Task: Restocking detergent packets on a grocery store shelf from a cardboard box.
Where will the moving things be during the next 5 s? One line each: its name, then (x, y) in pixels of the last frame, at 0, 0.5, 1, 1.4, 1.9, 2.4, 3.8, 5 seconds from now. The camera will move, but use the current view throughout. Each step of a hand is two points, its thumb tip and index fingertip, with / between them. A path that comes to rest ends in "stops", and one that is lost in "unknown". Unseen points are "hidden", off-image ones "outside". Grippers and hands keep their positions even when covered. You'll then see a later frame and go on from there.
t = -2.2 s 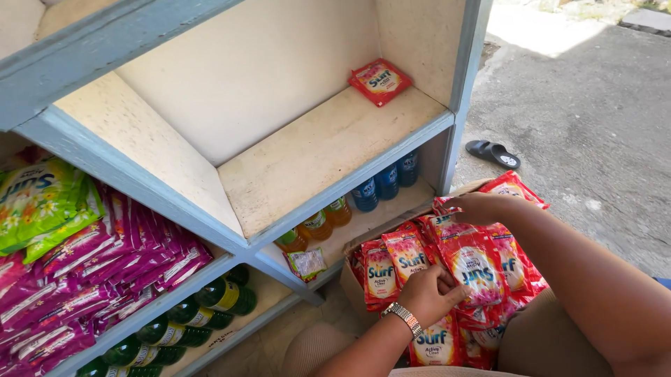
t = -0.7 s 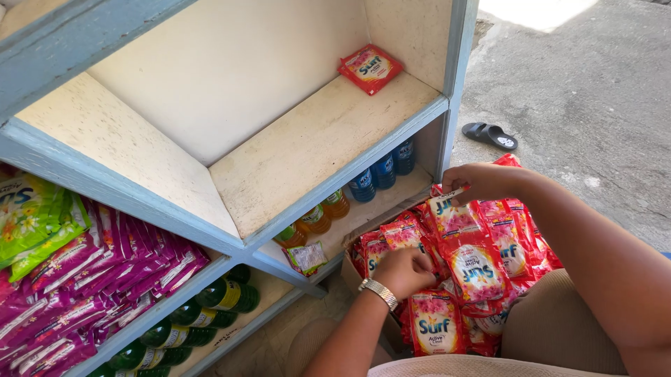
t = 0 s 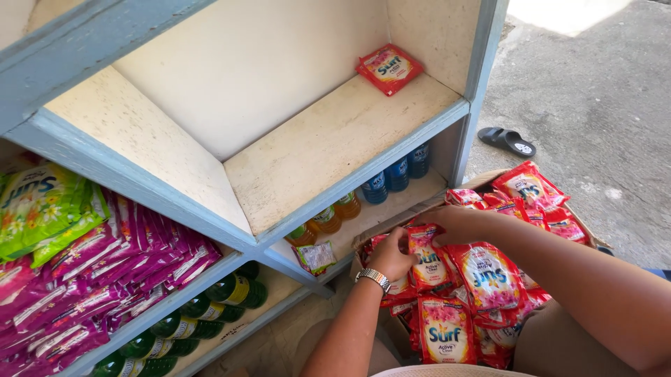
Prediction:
red Surf detergent packet: (427, 258) (436, 268) (418, 244) (420, 232) (414, 230) (368, 217) (384, 115) (407, 102)
left hand: (420, 260)/(407, 235) (425, 259)/(426, 255) (397, 229)/(409, 226) (394, 220)/(406, 207) (414, 228)/(408, 209) (346, 206)/(366, 198) (363, 114)/(364, 116) (416, 113)/(395, 99)
right hand: (436, 244)/(413, 218) (438, 248)/(427, 244) (431, 232)/(431, 226) (425, 218)/(427, 215) (413, 210)/(409, 198) (393, 231)/(384, 198) (420, 117)/(419, 112) (418, 134)/(421, 103)

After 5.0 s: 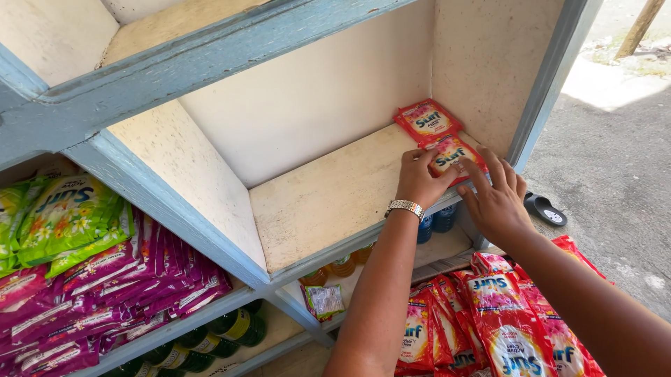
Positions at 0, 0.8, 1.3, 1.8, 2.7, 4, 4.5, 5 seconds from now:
red Surf detergent packet: outside outside outside outside outside outside (440, 351) (436, 285)
left hand: (457, 168)/(436, 151) (462, 177)/(441, 152) (466, 177)/(437, 143) (462, 168)/(435, 142) (452, 306)/(453, 282) outside outside/(426, 350) (432, 317)/(438, 301)
right hand: (460, 191)/(466, 160) (470, 189)/(477, 161) (470, 192)/(480, 160) (464, 196)/(480, 159) (442, 215)/(442, 184) outside/(427, 358) (436, 334)/(422, 310) (445, 256)/(430, 261)

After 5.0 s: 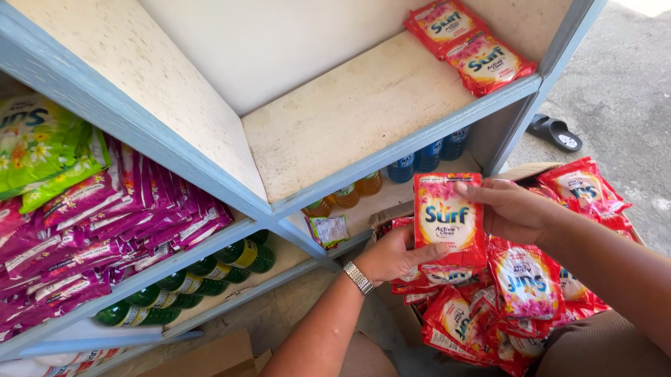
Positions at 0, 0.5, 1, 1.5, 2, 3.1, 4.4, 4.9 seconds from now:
red Surf detergent packet: (449, 217) (453, 194) (460, 187) (443, 206) (427, 213) (433, 157) (416, 111) (416, 109)
left hand: (443, 249)/(449, 234) (443, 264)/(443, 240) (422, 219)/(430, 209) (396, 192)/(423, 189) (412, 203)/(414, 194) (406, 161)/(401, 139) (406, 117)/(374, 91) (424, 139)/(397, 99)
right hand: (460, 187)/(442, 194) (460, 188)/(450, 181) (471, 182)/(457, 176) (449, 208)/(439, 198) (440, 221)/(445, 185) (469, 183)/(459, 173) (434, 159)/(425, 131) (444, 147)/(433, 126)

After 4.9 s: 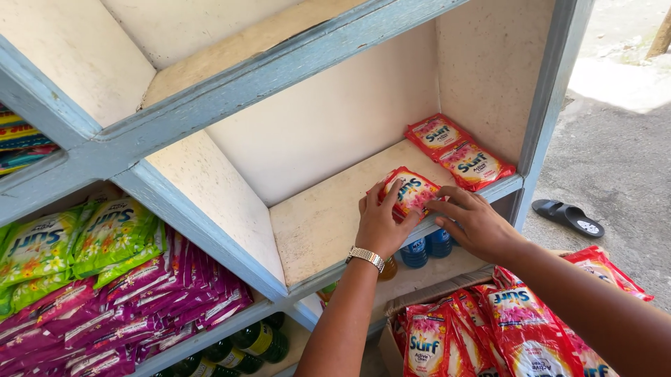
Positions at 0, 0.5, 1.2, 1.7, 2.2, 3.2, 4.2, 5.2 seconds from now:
red Surf detergent packet: (410, 192) (402, 162) (399, 149) (400, 148) (397, 148) (396, 154) stops
left hand: (421, 215)/(396, 182) (413, 187)/(399, 153) (400, 167)/(396, 146) (400, 166)/(389, 148) (399, 168)/(403, 156) (396, 160)/(394, 139) (426, 305)/(433, 287) (428, 323)/(428, 299)
right hand: (437, 223)/(427, 205) (423, 197)/(418, 177) (414, 192)/(413, 168) (417, 191)/(409, 166) (416, 188)/(414, 163) (416, 180)/(410, 162) (447, 286)/(423, 245) (439, 330)/(434, 297)

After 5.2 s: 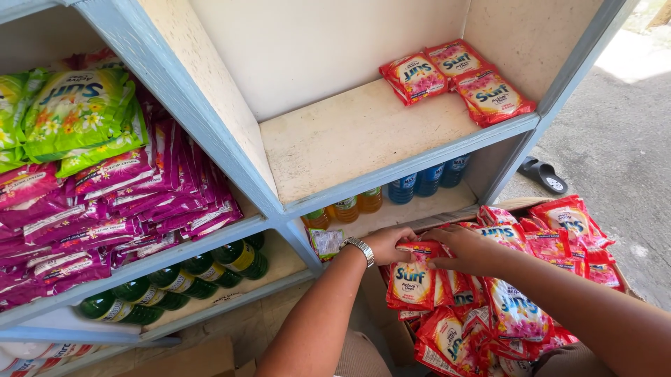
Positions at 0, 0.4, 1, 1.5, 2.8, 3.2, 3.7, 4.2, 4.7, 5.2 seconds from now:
red Surf detergent packet: (411, 276) (417, 262) (418, 228) (427, 224) (459, 189) (444, 157) (444, 137) (441, 130) stops
left hand: (414, 261)/(415, 240) (422, 246)/(418, 231) (411, 205)/(408, 204) (400, 207)/(405, 203) (429, 190)/(425, 180) (410, 144)/(413, 136) (415, 127)/(415, 121) (428, 135)/(422, 124) (439, 142)/(428, 112) (449, 148)/(422, 112)
right hand: (428, 266)/(424, 237) (424, 260)/(426, 226) (422, 245)/(430, 224) (440, 224)/(443, 213) (491, 189)/(489, 179) (481, 175)/(475, 154) (456, 198)/(462, 145) (455, 195)/(455, 145) (458, 193)/(459, 142) (471, 183)/(483, 131)

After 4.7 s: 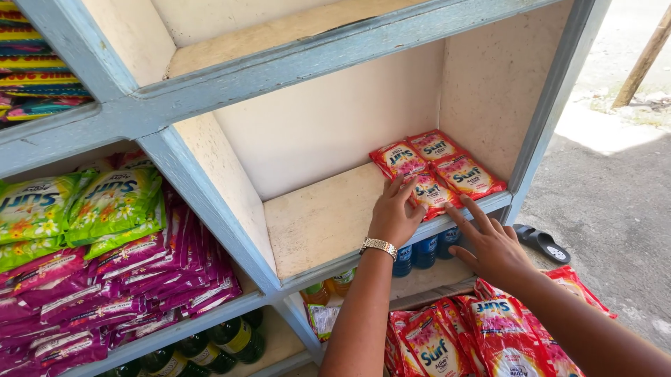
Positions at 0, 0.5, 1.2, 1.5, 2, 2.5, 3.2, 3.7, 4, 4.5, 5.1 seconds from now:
red Surf detergent packet: (431, 351) (431, 351) (431, 351) (431, 351) (431, 351) (431, 337) (426, 305) (437, 287) (442, 285) (468, 285) (450, 207)
left hand: (428, 206)/(416, 180) (438, 211)/(411, 179) (434, 209)/(416, 173) (450, 226)/(435, 184) (424, 317)/(419, 278) (428, 327)/(426, 296) (414, 291)/(411, 277) (417, 293)/(411, 266) (415, 279)/(418, 269) (435, 290)/(433, 259) (418, 204)/(409, 192)
right hand: (451, 253)/(447, 206) (462, 243)/(467, 195) (469, 249)/(472, 194) (469, 256)/(474, 198) (469, 309)/(452, 277) (448, 320)/(436, 287) (441, 320)/(441, 293) (455, 276)/(455, 274) (468, 283)/(457, 274) (500, 276)/(480, 262) (482, 212)/(477, 207)

